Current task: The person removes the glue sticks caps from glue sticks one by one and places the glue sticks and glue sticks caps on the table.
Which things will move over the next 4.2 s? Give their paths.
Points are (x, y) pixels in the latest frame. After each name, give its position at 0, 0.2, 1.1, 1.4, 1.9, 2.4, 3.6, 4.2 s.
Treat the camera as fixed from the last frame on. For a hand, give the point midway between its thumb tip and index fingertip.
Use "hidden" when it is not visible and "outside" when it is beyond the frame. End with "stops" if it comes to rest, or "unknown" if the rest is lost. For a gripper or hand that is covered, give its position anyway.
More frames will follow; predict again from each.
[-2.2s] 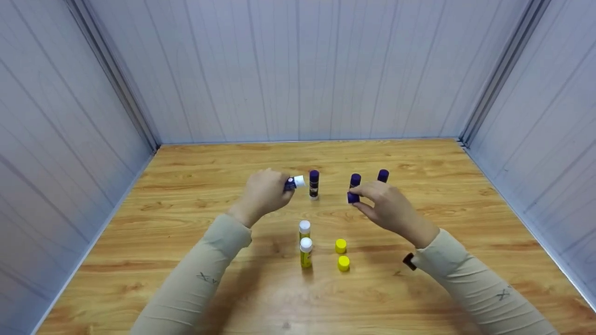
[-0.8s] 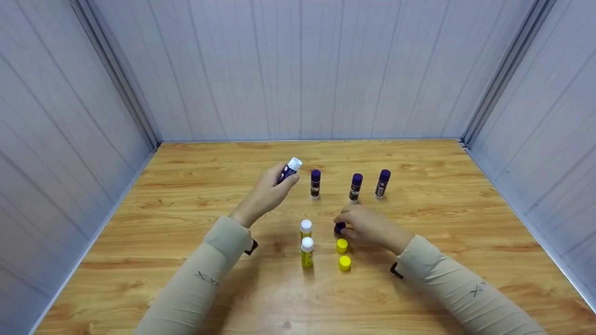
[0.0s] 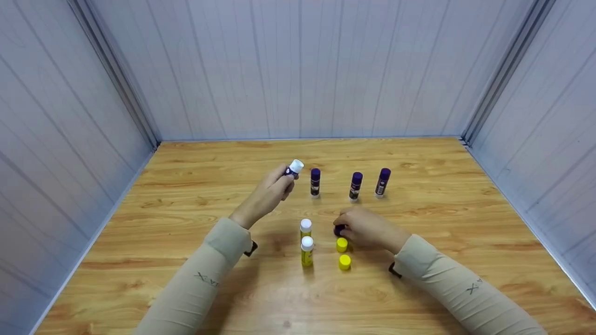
purple glue stick: (292, 172) (292, 172) (303, 203) (304, 210) (306, 215) stops
left hand: (291, 177) (292, 178) (304, 207) (304, 215) (303, 219) stops
right hand: (334, 232) (334, 231) (335, 232) (335, 232) (335, 231) (336, 231) (348, 196) (379, 169)

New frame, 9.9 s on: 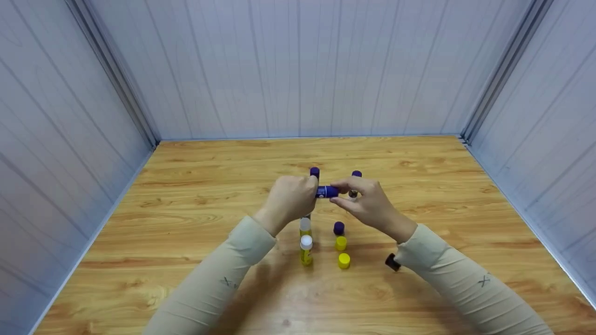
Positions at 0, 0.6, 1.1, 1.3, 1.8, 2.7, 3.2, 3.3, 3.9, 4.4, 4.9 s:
purple glue stick: (321, 192) (321, 193) (319, 194) (319, 194) (293, 183) (290, 175) (286, 171) (285, 170) (286, 169) (291, 169) (291, 169)
purple glue stick cap: (332, 192) (332, 192) (331, 194) (331, 194) (353, 184) (346, 192) (339, 204) (338, 205) (338, 212) stops
left hand: (308, 188) (307, 192) (306, 195) (306, 195) (279, 188) (286, 184) (296, 175) (296, 174) (289, 173) (290, 175) (294, 171)
right hand: (327, 192) (328, 193) (327, 196) (327, 196) (349, 185) (342, 189) (336, 203) (335, 204) (333, 211) stops

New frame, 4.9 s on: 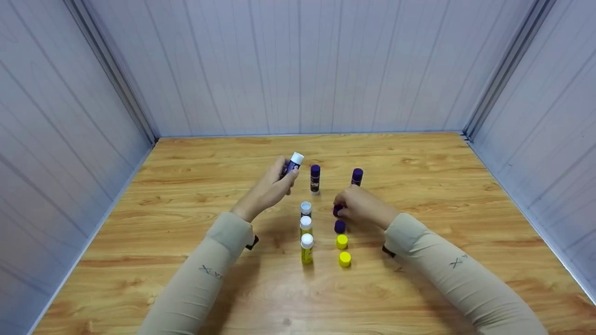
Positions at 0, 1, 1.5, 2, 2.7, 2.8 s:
purple glue stick: (292, 167) (303, 194) stops
left hand: (295, 169) (303, 198) (304, 203) stops
right hand: (332, 210) (333, 211) (334, 210) (333, 208) (336, 183) (339, 178)

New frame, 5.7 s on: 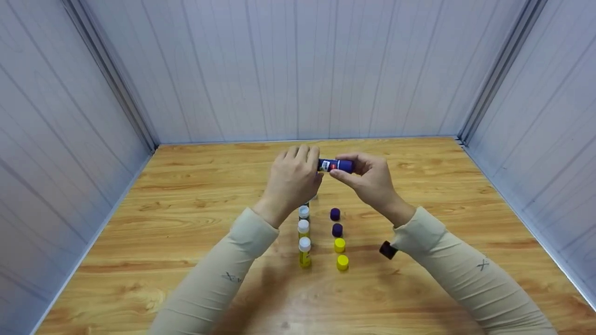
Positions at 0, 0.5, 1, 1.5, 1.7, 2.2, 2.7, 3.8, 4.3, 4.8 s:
purple glue stick: (328, 166) (324, 176) (322, 178) (319, 184) (319, 185) (319, 186) (317, 189) (316, 192) (293, 185) (293, 182)
purple glue stick cap: (346, 166) (338, 175) (336, 178) (331, 183) (331, 186) (330, 186) (330, 189) (330, 194) (350, 186) (347, 185)
left hand: (314, 159) (306, 170) (306, 175) (305, 185) (305, 185) (303, 184) (301, 189) (302, 195) (276, 187) (279, 188)
right hand: (331, 165) (323, 174) (320, 176) (321, 184) (322, 185) (323, 186) (323, 190) (323, 194) (344, 186) (340, 185)

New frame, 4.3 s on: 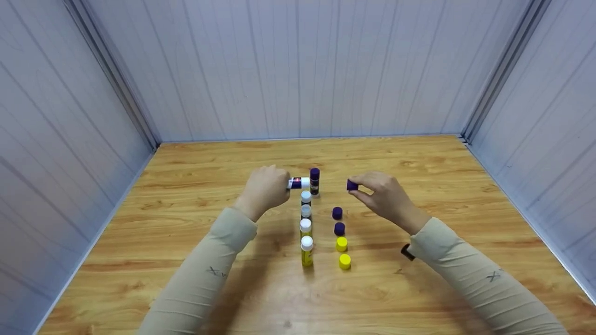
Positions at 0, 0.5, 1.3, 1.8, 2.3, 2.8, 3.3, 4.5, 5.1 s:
purple glue stick: (295, 183) (295, 181) (289, 169) (287, 163) (291, 163) (293, 162) (289, 161) (305, 186) (306, 186)
purple glue stick cap: (352, 185) (349, 183) (339, 182) (337, 191) (336, 198) stops
left hand: (278, 186) (281, 186) (296, 176) (292, 168) (291, 168) (296, 162) (294, 160) (304, 188) (304, 190)
right hand: (346, 185) (342, 184) (335, 183) (332, 189) (332, 196) stops

